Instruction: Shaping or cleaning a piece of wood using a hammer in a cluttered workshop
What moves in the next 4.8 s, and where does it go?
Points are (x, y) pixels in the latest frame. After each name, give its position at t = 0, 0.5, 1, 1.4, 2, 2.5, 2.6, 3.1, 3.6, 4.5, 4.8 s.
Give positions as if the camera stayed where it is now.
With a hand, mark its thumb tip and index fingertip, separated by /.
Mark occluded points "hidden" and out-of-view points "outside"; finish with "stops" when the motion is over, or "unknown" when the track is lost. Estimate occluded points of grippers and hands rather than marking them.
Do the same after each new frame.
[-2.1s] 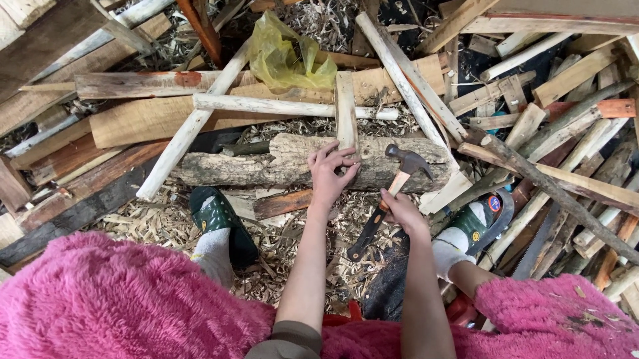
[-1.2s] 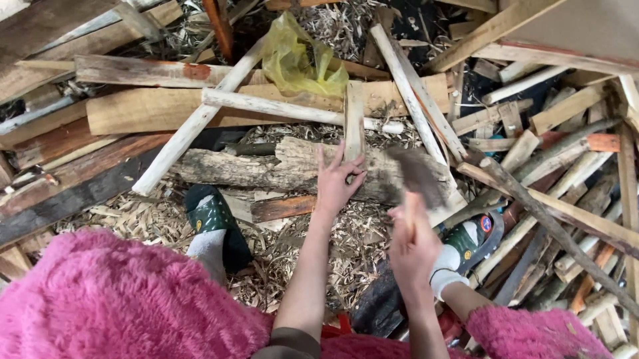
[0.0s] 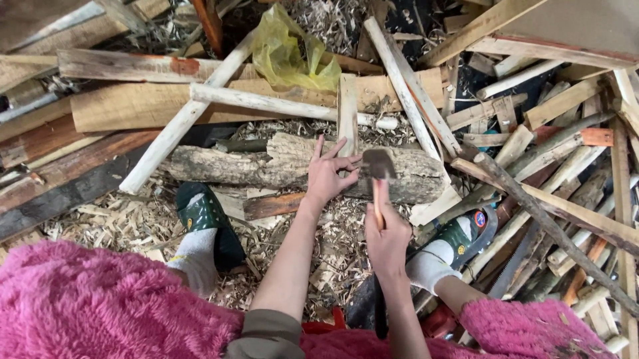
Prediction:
claw hammer with black grip: (380, 229) (382, 229) (381, 225) (373, 225) (375, 224) (391, 227) (393, 231) (395, 237) (387, 237) (372, 230) (371, 228)
left hand: (356, 170)/(356, 170) (355, 170)/(354, 169) (355, 169)/(355, 165) (354, 170)/(353, 166) (353, 171)/(353, 167) (356, 177)/(354, 167) (359, 185)/(356, 167) (349, 190)/(353, 163) (352, 173)/(349, 167) (353, 172)/(350, 169) (353, 172)/(348, 158)
right hand: (372, 208)/(381, 186) (371, 204)/(378, 176) (371, 205)/(378, 176) (364, 205)/(371, 177) (364, 204)/(369, 176) (387, 199)/(404, 175) (394, 203)/(413, 179) (395, 208)/(415, 184) (381, 209)/(400, 181) (362, 205)/(371, 175) (361, 207)/(366, 178)

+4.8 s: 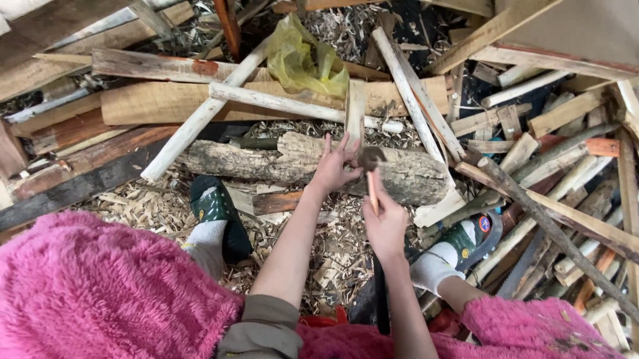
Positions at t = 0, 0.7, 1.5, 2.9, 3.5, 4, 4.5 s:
claw hammer with black grip: (376, 221) (379, 221) (393, 219) (390, 212) stops
short pale flat wood piece: (354, 126) (356, 123) (357, 125) (390, 126) (387, 127) (387, 125) (389, 118)
left hand: (362, 172)/(357, 158) (360, 171)/(357, 170) (362, 170)/(356, 165) (401, 162)/(395, 156) (399, 168)/(398, 157) (398, 160)/(401, 151) (404, 158)/(396, 158)
right hand: (367, 200)/(374, 173) (370, 202)/(379, 174) (403, 203)/(427, 197) (390, 174)/(385, 173) (386, 176)/(380, 177) (406, 192)/(395, 188) (495, 277)/(485, 260)

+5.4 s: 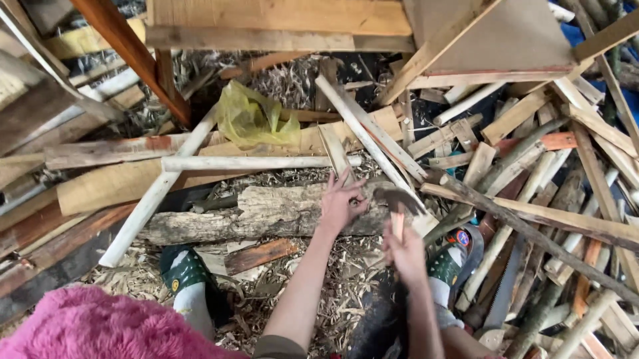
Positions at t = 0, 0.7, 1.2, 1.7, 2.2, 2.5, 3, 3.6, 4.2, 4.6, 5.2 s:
claw hammer with black grip: (401, 251) (413, 253) (404, 253) (408, 251) (411, 251) (412, 246) (414, 251) (412, 251) (410, 252) (416, 256) (409, 248)
short pale flat wood piece: (339, 163) (347, 165) (347, 163) (347, 163) (345, 161) (346, 162) (348, 161) (348, 165) (348, 164) (347, 172) (349, 173)
left hand: (368, 205)/(362, 206) (377, 207)/(373, 204) (378, 207)/(373, 203) (377, 206)/(373, 203) (377, 206)/(372, 204) (377, 205)/(372, 203) (376, 202)/(370, 202) (376, 207)/(371, 204) (375, 207)/(371, 202) (369, 194)/(364, 190) (354, 179)/(330, 153)
right hand: (386, 232)/(382, 230) (393, 227)/(394, 193) (384, 226)/(384, 195) (389, 219)/(391, 187) (391, 222)/(391, 190) (392, 214)/(395, 186) (391, 224)/(391, 195) (391, 221)/(391, 190) (386, 222)/(386, 195) (393, 224)/(394, 194) (382, 217)/(378, 186)

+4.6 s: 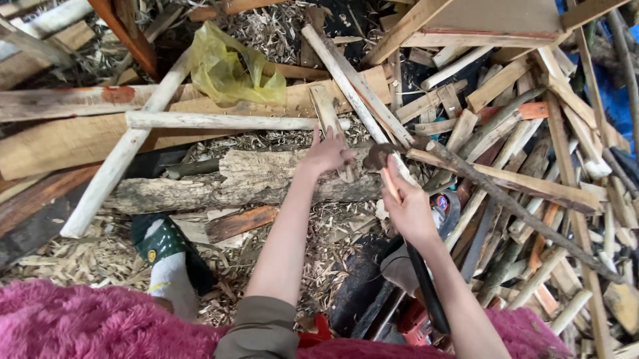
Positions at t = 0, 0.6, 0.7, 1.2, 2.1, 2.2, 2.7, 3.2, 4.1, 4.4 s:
claw hammer with black grip: (403, 224) (396, 215) (397, 212) (401, 208) (402, 213) (397, 215) (401, 215) (405, 215) (396, 220) (392, 219)
left hand: (356, 158)/(349, 153) (340, 141)/(316, 110) (340, 139)/(324, 109) (344, 146)/(329, 112) (344, 145)/(327, 111) (342, 145)/(326, 112) (343, 142)/(326, 112) (339, 149)/(325, 114) (335, 144)/(323, 113) (337, 142)/(324, 114)
right hand: (386, 192)/(388, 160) (377, 185)/(374, 151) (377, 184)/(374, 151) (375, 180)/(377, 147) (384, 185)/(384, 154) (379, 186)/(379, 156) (381, 185)/(385, 153) (385, 183)/(387, 153) (372, 187)/(370, 161) (370, 185)/(372, 152)

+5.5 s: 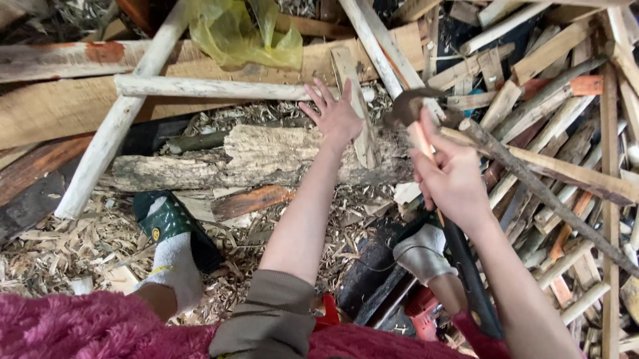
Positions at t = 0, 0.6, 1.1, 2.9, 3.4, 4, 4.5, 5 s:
claw hammer with black grip: (437, 194) (438, 201) (444, 200) (436, 219) (463, 209) (434, 223) (419, 209) (422, 208)
short pale flat wood piece: (355, 108) (356, 105) (358, 107) (359, 116) (361, 116) (360, 119) (358, 118) (355, 121)
left hand: (360, 116)/(347, 80) (361, 114)/(347, 80) (361, 116)/(348, 79) (360, 124)/(351, 82) (370, 122)/(349, 85) (366, 124)/(366, 98) (368, 105)/(359, 85) (370, 105)/(365, 76)
right hand: (414, 153)/(416, 115) (418, 166)/(421, 130) (418, 157)/(423, 118) (410, 180)/(409, 140) (427, 156)/(429, 116) (413, 181)/(411, 150) (403, 189)/(409, 158) (402, 185)/(404, 154)

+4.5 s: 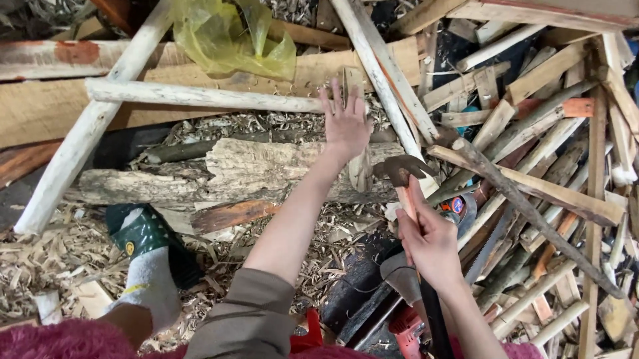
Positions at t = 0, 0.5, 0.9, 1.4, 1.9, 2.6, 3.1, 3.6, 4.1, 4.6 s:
claw hammer with black grip: (419, 241) (423, 239) (414, 251) (435, 243) (379, 245) (362, 257) stops
short pale flat wood piece: (357, 130) (355, 133) (356, 133) (357, 119) (352, 110) (358, 125) (354, 123) (325, 159) (338, 149) (318, 162)
left hand: (369, 117)/(360, 95) (371, 117)/(366, 85) (371, 112)/(368, 82) (364, 105)/(358, 95) (356, 140)/(352, 134) (285, 123)/(295, 118) (294, 130)/(301, 131) (282, 128)/(283, 123) (318, 118)/(316, 116) (278, 132)/(278, 133)
right hand: (403, 215)/(410, 181) (402, 211)/(405, 178) (394, 221)/(396, 184) (417, 204)/(449, 179) (372, 218)/(405, 200) (350, 172)/(344, 173) (352, 163)/(344, 170) (366, 168)/(360, 165) (404, 169)/(392, 175) (386, 165)/(386, 158)

